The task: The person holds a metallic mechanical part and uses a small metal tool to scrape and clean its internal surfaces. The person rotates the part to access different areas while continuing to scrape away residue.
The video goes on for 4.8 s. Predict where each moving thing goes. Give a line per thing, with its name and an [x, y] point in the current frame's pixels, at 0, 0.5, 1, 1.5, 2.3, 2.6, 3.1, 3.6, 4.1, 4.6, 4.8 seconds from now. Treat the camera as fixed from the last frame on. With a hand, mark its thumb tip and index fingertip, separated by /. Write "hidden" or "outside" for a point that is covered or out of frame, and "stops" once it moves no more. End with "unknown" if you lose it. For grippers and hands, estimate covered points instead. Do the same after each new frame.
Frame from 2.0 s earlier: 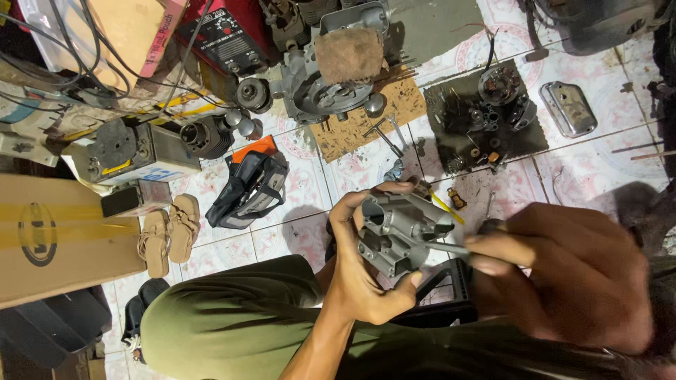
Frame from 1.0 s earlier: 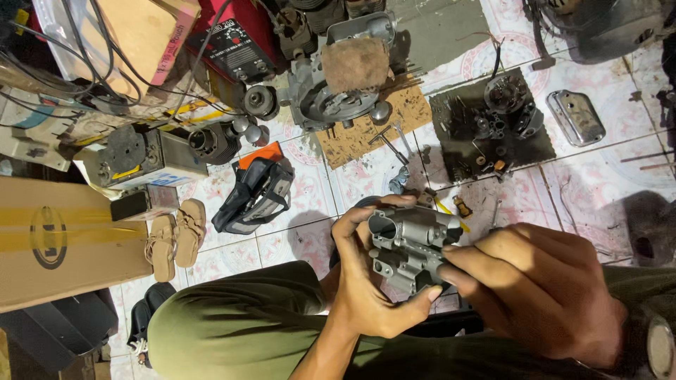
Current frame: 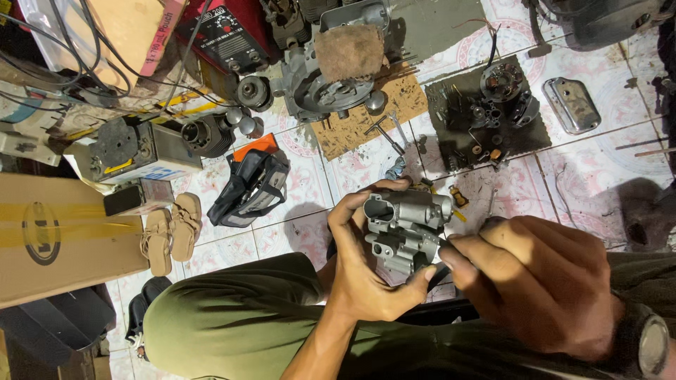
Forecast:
gray cast metal housing: [406, 231] [405, 234] [406, 234] [407, 235] [398, 243] [389, 241] [387, 241] [395, 239] [394, 239] [393, 232] [400, 228]
thin metal scraping tool: [444, 242] [441, 242] [433, 240] [449, 254] [478, 279] [482, 281] [480, 273] [445, 265] [429, 262] [422, 257] [435, 257]
left hand: [431, 274]/[372, 202] [429, 277]/[371, 207] [428, 277]/[371, 206] [427, 275]/[373, 209] [416, 283]/[361, 221] [408, 267]/[357, 234] [414, 272]/[350, 229] [416, 271]/[357, 228] [416, 265]/[358, 238] [418, 264]/[365, 235] [403, 260]/[373, 229]
right hand: [451, 266]/[458, 253] [450, 259]/[456, 245] [433, 259]/[438, 243] [424, 264]/[441, 248] [478, 288]/[496, 281] [487, 292]/[500, 279] [485, 274]/[505, 274] [451, 282]/[455, 268] [436, 280]/[433, 263] [428, 264]/[430, 256] [432, 263]/[435, 257]

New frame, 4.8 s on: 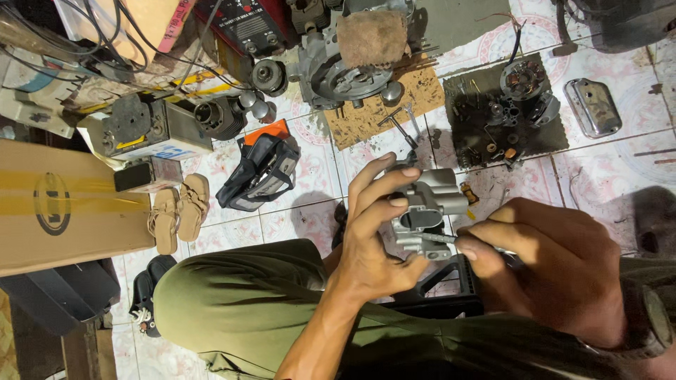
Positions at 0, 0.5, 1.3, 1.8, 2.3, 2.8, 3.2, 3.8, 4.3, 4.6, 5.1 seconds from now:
gray cast metal housing: [427, 212] [434, 213] [423, 210] [419, 208] [418, 214] [419, 214] [420, 215] [424, 220] [417, 217] stops
thin metal scraping tool: [465, 242] [466, 238] [533, 223] [489, 223] [468, 230] [464, 229] [465, 229] [485, 219] [475, 232] [468, 232] [456, 234]
left hand: [426, 245]/[401, 211] [420, 231]/[419, 210] [420, 233]/[398, 189] [425, 238]/[407, 185] [421, 243]/[413, 188] [425, 245]/[413, 183] [430, 249]/[414, 179] [433, 248]/[413, 189] [432, 244]/[411, 185] [434, 245]/[415, 185] [435, 248]/[419, 185]
right hand: [462, 247]/[465, 241] [469, 233]/[475, 241] [556, 227]/[533, 216] [507, 228]/[508, 212] [483, 240]/[465, 223] [484, 237]/[462, 222] [482, 233]/[461, 225] [504, 224]/[492, 212] [501, 252]/[489, 227] [484, 248]/[469, 226] [466, 238]/[447, 227]

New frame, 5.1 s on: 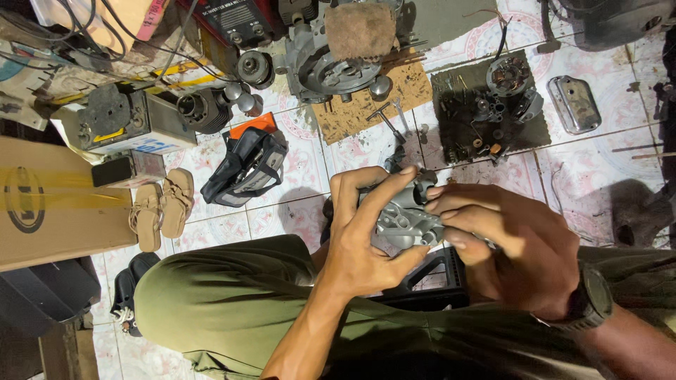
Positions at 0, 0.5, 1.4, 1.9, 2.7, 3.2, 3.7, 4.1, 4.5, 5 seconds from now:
thin metal scraping tool: [446, 227] [455, 228] [460, 217] [430, 227] [428, 228] [465, 233] [468, 217] [499, 222] [470, 209] [464, 218]
left hand: [424, 242]/[408, 178] [422, 247]/[410, 177] [437, 249]/[398, 175] [429, 242]/[404, 185] [428, 235]/[403, 185] [421, 224]/[391, 189] [437, 250]/[377, 173] [414, 267]/[376, 169] [379, 225]/[401, 176] [383, 223]/[402, 180]
right hand: [455, 232]/[436, 221] [455, 230]/[447, 218] [482, 228]/[467, 212] [439, 253]/[442, 239] [450, 246]/[441, 230] [489, 246]/[481, 226] [464, 235]/[483, 206] [487, 240]/[520, 216] [464, 224]/[471, 204] [454, 229]/[459, 207]

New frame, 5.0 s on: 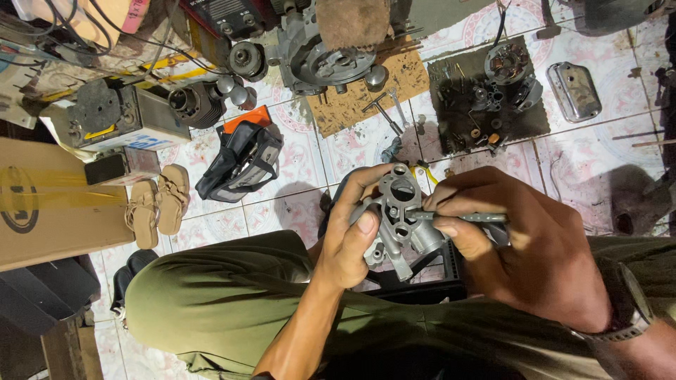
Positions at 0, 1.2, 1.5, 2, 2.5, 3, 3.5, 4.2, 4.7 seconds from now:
gray cast metal housing: [402, 218] [403, 218] [404, 218] [406, 218] [400, 219] [400, 223] [396, 223] [388, 227] [395, 223]
thin metal scraping tool: [456, 216] [454, 216] [454, 212] [457, 212] [461, 212] [432, 213] [451, 227] [453, 236] [448, 230]
left hand: [372, 222]/[393, 176] [369, 213]/[391, 184] [372, 212]/[392, 182] [376, 213]/[394, 183] [366, 207]/[393, 186] [365, 205]/[393, 191] [364, 211]/[396, 189] [357, 203]/[399, 198] [369, 212]/[401, 180]
right hand: [446, 228]/[451, 205] [445, 218]/[450, 206] [441, 219]/[446, 200] [451, 219]/[443, 206] [455, 218]/[451, 205] [469, 224]/[447, 218] [452, 233]/[442, 223] [450, 248]/[438, 229] [434, 243]/[441, 221]

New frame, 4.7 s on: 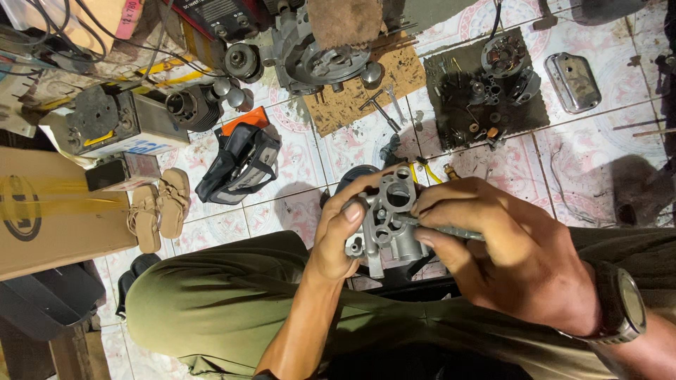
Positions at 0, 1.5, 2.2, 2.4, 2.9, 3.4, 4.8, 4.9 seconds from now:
thin metal scraping tool: [439, 228] [433, 218] [422, 220] [420, 221] [423, 221] [420, 223] [406, 220] [405, 219]
left hand: [362, 212]/[395, 178] [368, 193]/[388, 166] [371, 193]/[385, 167] [368, 194]/[383, 166] [369, 196]/[383, 167] [368, 197]/[379, 167] stops
right hand: [426, 242]/[432, 219] [430, 227]/[420, 217] [428, 233]/[410, 219] [419, 230]/[410, 220] [425, 234]/[414, 217] [428, 233]/[410, 223] stops

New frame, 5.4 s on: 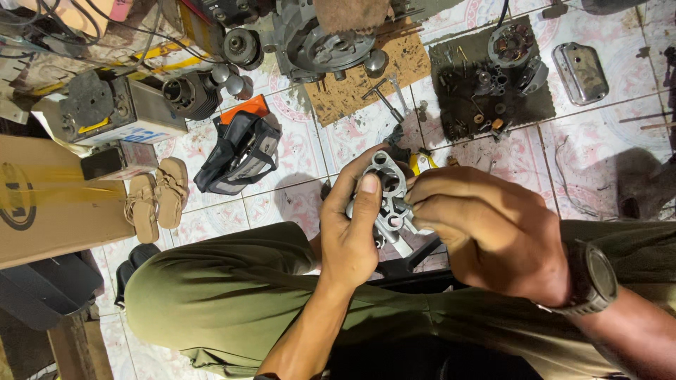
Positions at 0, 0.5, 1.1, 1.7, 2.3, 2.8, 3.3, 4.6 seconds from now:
gray cast metal housing: [390, 205] [392, 203] [396, 212] [396, 212] [394, 204] [392, 203] [391, 203] [396, 222]
thin metal scraping tool: [412, 208] [416, 206] [421, 202] [418, 204] [417, 212] [411, 212] hidden [499, 219]
left hand: [373, 185]/[384, 157] [373, 184]/[383, 156] [377, 180]/[400, 170] [380, 178]/[398, 186] [379, 188]/[389, 152] [377, 185]/[386, 152] [376, 185]/[383, 151] [372, 202]/[394, 163]
right hand: [437, 219]/[421, 215] [437, 218]/[423, 210] [446, 216]/[435, 204] [444, 212]/[426, 208] [439, 225]/[428, 218] [456, 229]/[429, 216] [460, 220]/[421, 229] [492, 236]/[488, 221]

